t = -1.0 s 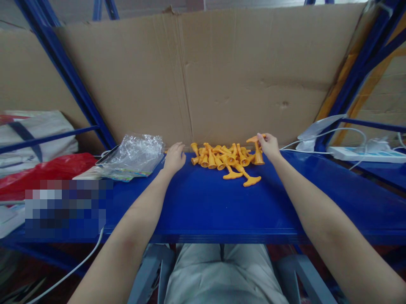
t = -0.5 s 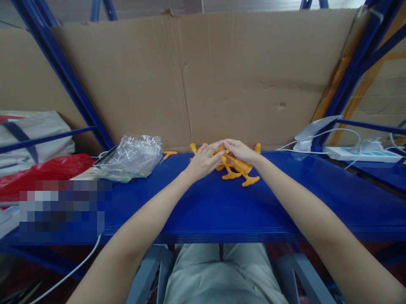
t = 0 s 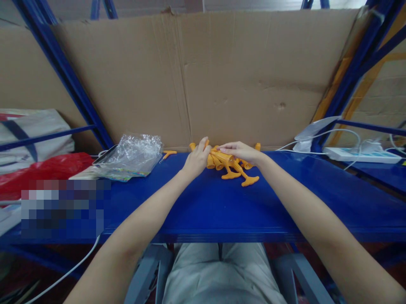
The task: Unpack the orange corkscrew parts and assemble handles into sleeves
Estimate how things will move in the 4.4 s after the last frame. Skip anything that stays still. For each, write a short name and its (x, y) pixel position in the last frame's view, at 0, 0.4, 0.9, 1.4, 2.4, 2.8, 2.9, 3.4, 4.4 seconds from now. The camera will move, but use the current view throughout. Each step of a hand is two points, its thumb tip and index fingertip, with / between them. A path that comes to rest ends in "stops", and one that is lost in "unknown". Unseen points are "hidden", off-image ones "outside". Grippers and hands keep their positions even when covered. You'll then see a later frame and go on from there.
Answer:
orange T-handle corkscrew: (208, 148) (205, 151) (204, 153) (195, 155) (181, 158) (183, 160) stops
orange corkscrew sleeve: (223, 155) (223, 155) (244, 146) (260, 140) (268, 150) (264, 147) (264, 147) (264, 147) (261, 149)
left hand: (207, 152)/(211, 149) (204, 154)/(205, 152) (205, 157)/(204, 156) (191, 153)/(191, 151) (178, 162)/(183, 161) stops
right hand: (216, 151)/(214, 153) (215, 157)/(218, 160) (223, 151)/(219, 151) (256, 141)/(258, 139) (262, 156)/(261, 155) (261, 154)/(259, 152) (261, 155)/(258, 152) (262, 152)/(258, 149) (272, 150)/(264, 149)

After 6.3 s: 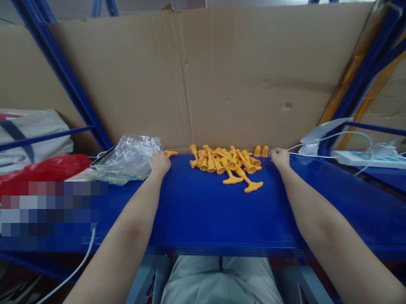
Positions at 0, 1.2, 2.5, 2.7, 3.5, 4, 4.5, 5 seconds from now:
orange T-handle corkscrew: hidden (246, 147) (221, 133) (222, 133) (222, 136) (217, 130) (206, 138) (205, 126)
orange corkscrew sleeve: hidden (252, 138) (234, 132) (235, 131) (234, 135) (232, 129) (227, 131) (260, 126)
left hand: (165, 157)/(164, 155) (216, 129)/(221, 119) (223, 134)/(225, 133) (224, 134)/(225, 134) (227, 136)/(225, 141) (226, 132)/(224, 132) (222, 131)/(220, 137) (212, 121)/(210, 125)
right hand: (271, 153)/(267, 155) (250, 141)/(247, 138) (228, 136)/(226, 133) (228, 136)/(227, 133) (228, 139)/(227, 137) (227, 133)/(224, 131) (228, 132)/(223, 131) (252, 129)/(256, 126)

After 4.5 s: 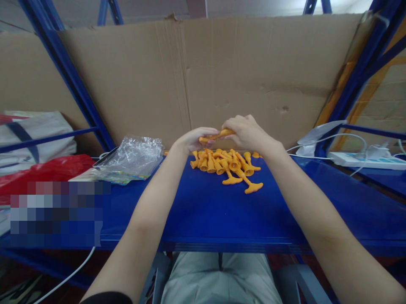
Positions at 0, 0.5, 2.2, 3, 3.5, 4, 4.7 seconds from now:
orange T-handle corkscrew: (206, 139) (205, 128) (187, 138) (183, 149) (180, 155) (180, 158) (177, 158)
orange corkscrew sleeve: (226, 133) (258, 128) (270, 153) stops
left hand: (222, 133)/(220, 138) (212, 123)/(210, 127) (185, 139)/(188, 138) unknown
right hand: (228, 133)/(222, 133) (251, 131)/(254, 128) (269, 156)/(271, 155) (269, 158)/(272, 157) (272, 159)/(272, 157) (272, 160)/(272, 157) (274, 157)/(274, 156)

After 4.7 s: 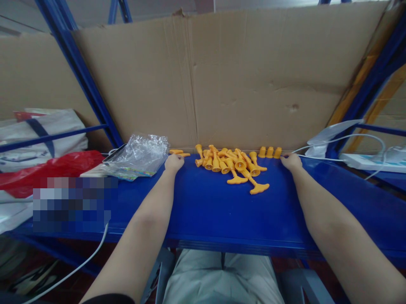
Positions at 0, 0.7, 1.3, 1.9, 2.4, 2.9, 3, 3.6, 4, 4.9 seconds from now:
orange T-handle corkscrew: hidden hidden (230, 140) (227, 135) (221, 135) (201, 138) (200, 138) (192, 139) (189, 140) (191, 158)
orange corkscrew sleeve: hidden (252, 155) (250, 124) (246, 132) (237, 132) (252, 122) (261, 121) (284, 154) (265, 159) (256, 152)
left hand: (181, 157)/(183, 158) (188, 146)/(193, 147) (236, 134)/(236, 132) (231, 136)/(229, 141) (230, 136)/(221, 143) (215, 135)/(215, 141) (209, 132)/(210, 137) unknown
right hand: (281, 157)/(281, 156) (250, 159)/(249, 153) (238, 132)/(240, 125) (235, 133)/(236, 135) (231, 138)/(230, 134) (247, 125)/(245, 120) (254, 124)/(257, 119) (280, 152)/(282, 154) (262, 155)/(267, 157) (255, 156)/(261, 152)

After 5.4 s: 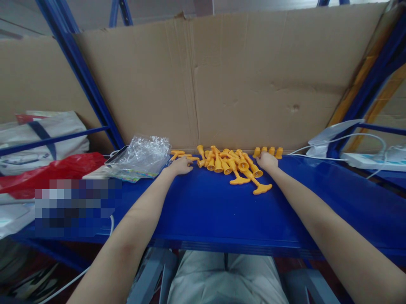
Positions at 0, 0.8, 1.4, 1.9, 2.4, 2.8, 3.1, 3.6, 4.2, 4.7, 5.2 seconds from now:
orange T-handle corkscrew: hidden hidden (245, 156) (245, 156) (245, 156) (249, 144) (232, 155) (228, 156) (229, 157) (227, 158) (217, 166)
orange corkscrew sleeve: (257, 171) (257, 171) (257, 171) (257, 171) (256, 171) (257, 162) (241, 161) (238, 160) (239, 158) (237, 161) (246, 158)
left hand: (191, 168)/(193, 165) (184, 164)/(191, 163) (182, 159)/(185, 156) (181, 162)/(183, 158) (182, 162)/(183, 158) (198, 153)/(203, 147) (229, 165)/(233, 156) (223, 163)/(224, 163) (224, 162)/(226, 160) (221, 163)/(224, 162) (215, 167)/(213, 170)
right hand: (257, 156)/(261, 156) (260, 157)/(260, 156) (259, 163)/(259, 163) (258, 158)/(257, 161) (248, 162)/(251, 161) (249, 151)/(250, 148) (237, 160)/(233, 160) (236, 163)/(236, 161) (241, 157)/(237, 159) (238, 163)/(234, 160) (249, 155)/(242, 154)

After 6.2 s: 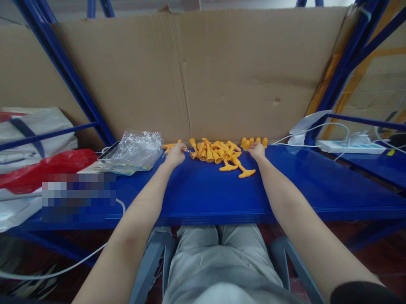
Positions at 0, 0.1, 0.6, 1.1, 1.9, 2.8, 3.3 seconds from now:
orange corkscrew with sleeve: hidden hidden hidden (233, 147) (232, 147) (225, 139) (208, 146)
left hand: (181, 152)/(187, 151) (181, 153)/(186, 152) (180, 146)/(182, 148) (177, 153)/(180, 151) (184, 155)/(181, 148) (193, 146)/(195, 132) (204, 152)/(210, 147)
right hand: (247, 150)/(248, 146) (247, 150)/(247, 147) (246, 152)/(244, 150) (245, 152)/(243, 150) (227, 145)/(233, 148) (224, 140)/(225, 142) (211, 149)/(207, 149)

